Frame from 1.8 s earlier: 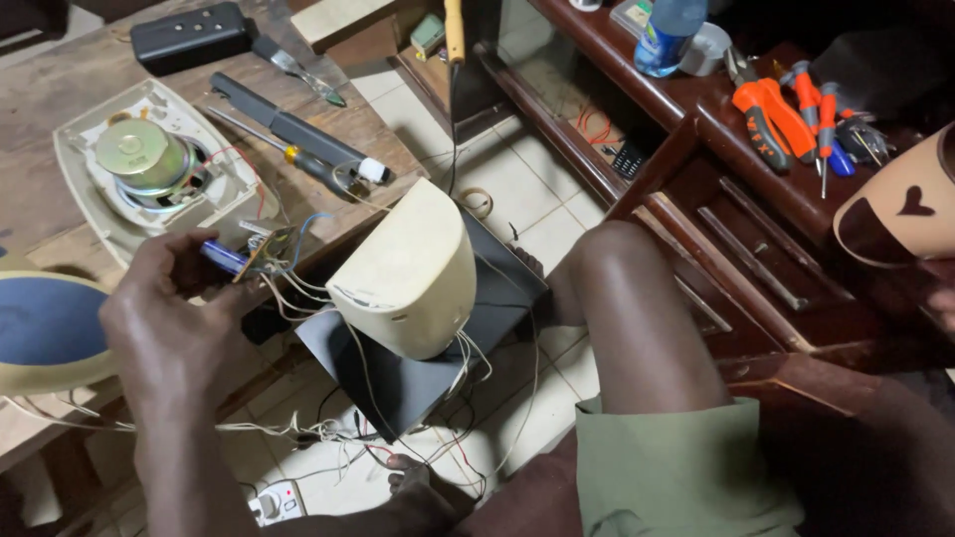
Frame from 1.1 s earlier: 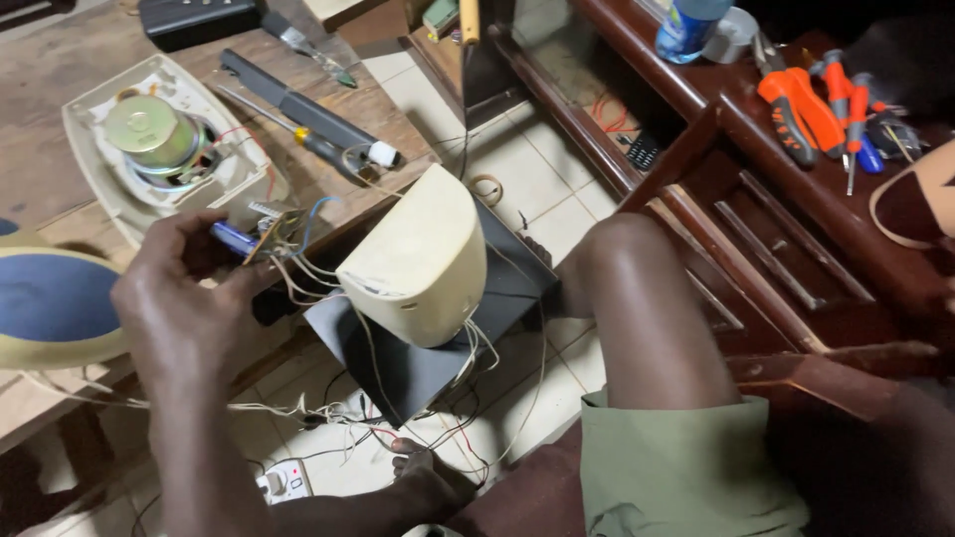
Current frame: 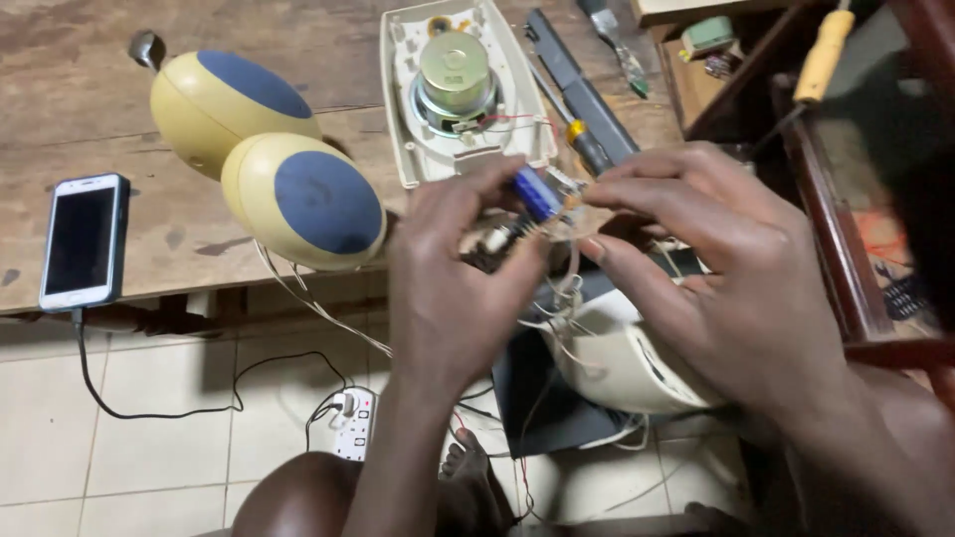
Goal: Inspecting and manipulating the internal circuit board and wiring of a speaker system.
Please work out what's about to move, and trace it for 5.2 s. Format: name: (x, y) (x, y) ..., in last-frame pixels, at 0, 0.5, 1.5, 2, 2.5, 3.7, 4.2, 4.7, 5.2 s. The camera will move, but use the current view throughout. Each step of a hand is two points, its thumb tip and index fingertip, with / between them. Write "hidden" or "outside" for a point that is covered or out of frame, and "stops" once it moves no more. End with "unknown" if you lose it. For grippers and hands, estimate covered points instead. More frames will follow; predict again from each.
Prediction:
orange circuit board with blue capacitor and heatsink: (540, 213) (582, 223) (562, 198) (543, 207) (546, 219) (546, 229) (551, 226) stops
left hand: (532, 234)/(519, 153) (589, 243)/(550, 145) (506, 190)/(487, 165) (512, 195)/(469, 168) (523, 196)/(488, 184) (516, 212)/(495, 187) (521, 207)/(497, 189) (505, 189)/(503, 192) (470, 189)/(509, 194)
right hand: (585, 242)/(590, 196) (606, 237)/(604, 181) (663, 194)/(649, 176) (633, 206)/(626, 194) (640, 206)/(631, 176) (632, 224)/(611, 203) (638, 219)/(615, 194) (644, 203)/(633, 180) (638, 234)/(628, 182)

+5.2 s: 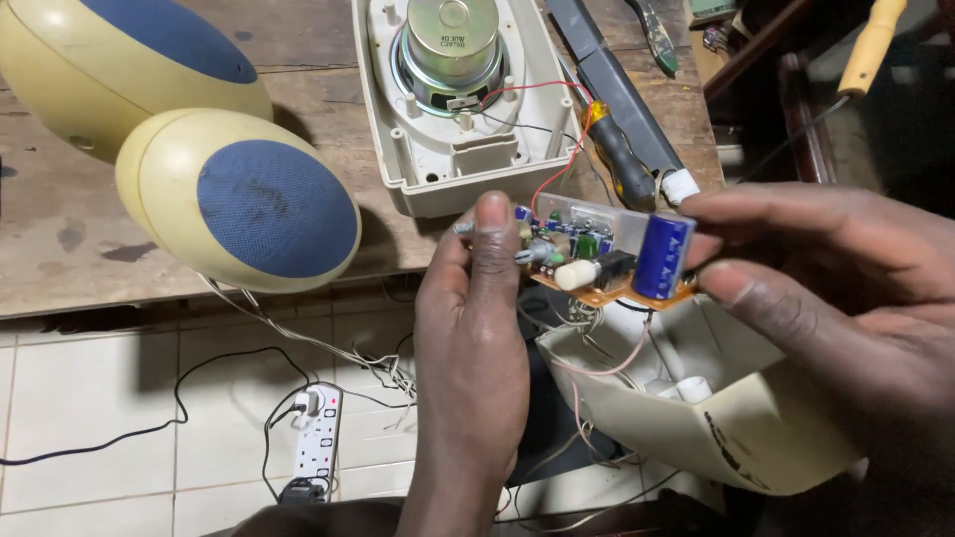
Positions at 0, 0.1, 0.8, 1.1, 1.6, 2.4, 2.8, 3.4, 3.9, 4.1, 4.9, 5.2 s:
orange circuit board with blue capacitor and heatsink: (600, 254) (599, 250) (607, 257) (605, 272) (611, 273) (593, 274) (606, 269) (597, 267) (597, 265) (596, 265) (517, 253) (499, 240)
left hand: (491, 206)/(530, 203) (479, 209)/(511, 198) (455, 218)/(530, 205) (505, 221)/(533, 227) (534, 242)/(560, 229) (502, 218)/(559, 217) (539, 225)/(591, 204) (534, 275)/(573, 220) (540, 274)/(578, 213) (544, 272)/(576, 207) (478, 244)/(480, 235) (466, 228)/(450, 247)
right hand: (718, 277)/(701, 202) (711, 294)/(703, 200) (703, 297)/(718, 203) (685, 303)/(714, 227) (686, 304)/(707, 228) (625, 327)/(659, 274) (618, 308)/(656, 288) (598, 343)/(626, 317) stops

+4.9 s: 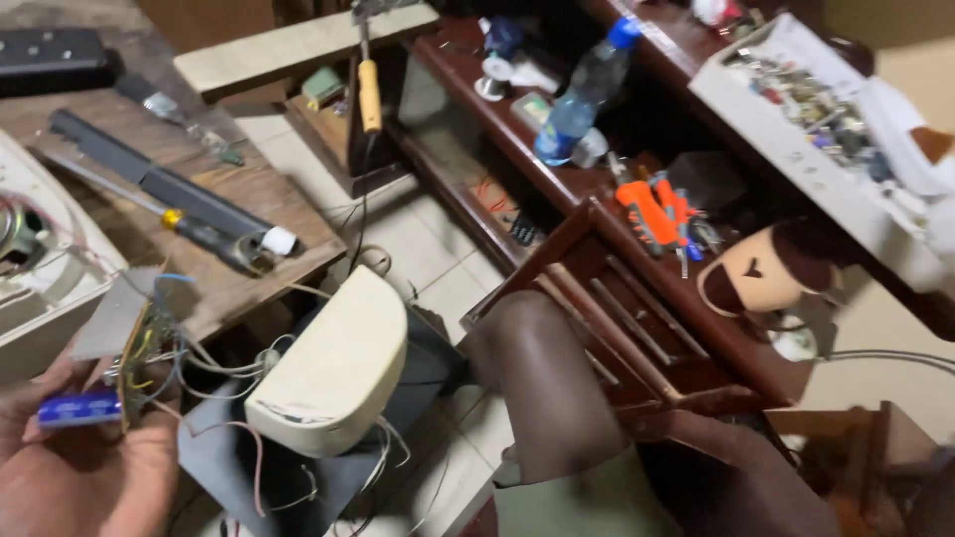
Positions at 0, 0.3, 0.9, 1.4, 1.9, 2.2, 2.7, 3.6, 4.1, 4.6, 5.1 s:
orange circuit board with blue capacitor and heatsink: (119, 358) (109, 356) (111, 357) (135, 353) (138, 347) (139, 345) (128, 347) (116, 357) (111, 349) (113, 341) (113, 341)
black cylindrical capacitor: hidden hidden (912, 134) (565, 319) (443, 388) (447, 386) (445, 387) (408, 338) (243, 259) (264, 284) (271, 276)
left hand: (57, 374)/(64, 365) (57, 365)/(45, 391) (48, 369)/(53, 376) (73, 366)/(109, 316) (79, 370)/(114, 318) (85, 368)/(99, 342) (66, 370)/(103, 320) (51, 372)/(89, 329) (25, 370)/(71, 316) (34, 360)/(73, 313) (40, 364)/(74, 320)

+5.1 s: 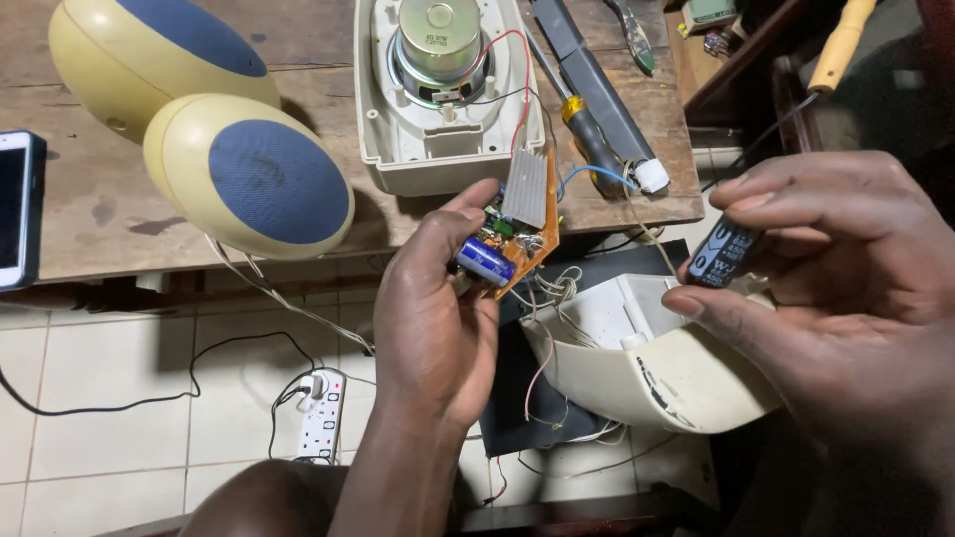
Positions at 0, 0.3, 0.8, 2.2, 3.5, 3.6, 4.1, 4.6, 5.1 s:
orange circuit board with blue capacitor and heatsink: (516, 224) (517, 225) (526, 227) (536, 234) (538, 231) (540, 233) stops
black cylindrical capacitor: (724, 252) (727, 248) (705, 256) (703, 252) (700, 257) (699, 257) (697, 261) (700, 261) (706, 257)
left hand: (469, 217)/(494, 184) (470, 218)/(493, 185) (476, 217)/(502, 177) (484, 234)/(511, 181) (486, 234)/(516, 181) (488, 234)/(517, 182) (491, 244)/(520, 182) stops
right hand: (666, 297)/(762, 210) (685, 291)/(765, 206) (674, 292)/(741, 216) (686, 305)/(739, 205) (686, 298)/(736, 224) (687, 298)/(732, 225) (684, 298)/(726, 227) (689, 304)/(731, 227) (688, 309)/(739, 216)

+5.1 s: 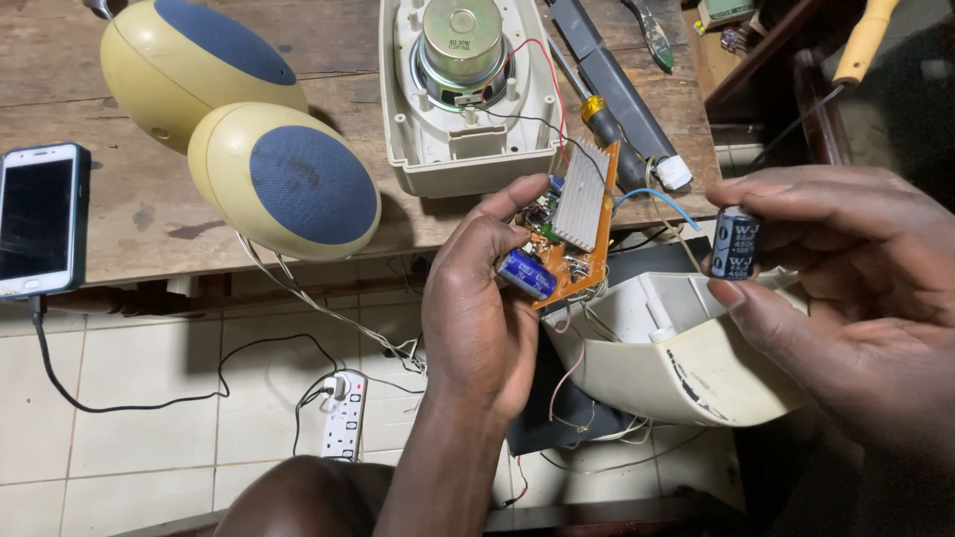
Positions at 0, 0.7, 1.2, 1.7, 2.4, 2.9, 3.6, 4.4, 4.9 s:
orange circuit board with blue capacitor and heatsink: (570, 228) (569, 228) (569, 228) (569, 232) (565, 230) (567, 227) (558, 225) (496, 218) (517, 216)
black cylindrical capacitor: (734, 245) (742, 236) (735, 245) (762, 268) (784, 218) (718, 128) (662, 106) stops
left hand: (517, 234)/(541, 180) (516, 234)/(544, 179) (518, 234)/(544, 181) (517, 236)/(545, 181) (515, 234)/(540, 183) (512, 228)/(541, 182) (506, 224)/(533, 196) (469, 206)/(482, 181) (494, 211)/(501, 187)
right hand: (717, 297)/(768, 203) (725, 287)/(750, 188) (718, 276)/(770, 201) (693, 303)/(773, 228) (794, 231)/(814, 188) (723, 146)/(733, 114) (672, 111)/(672, 108) outside outside

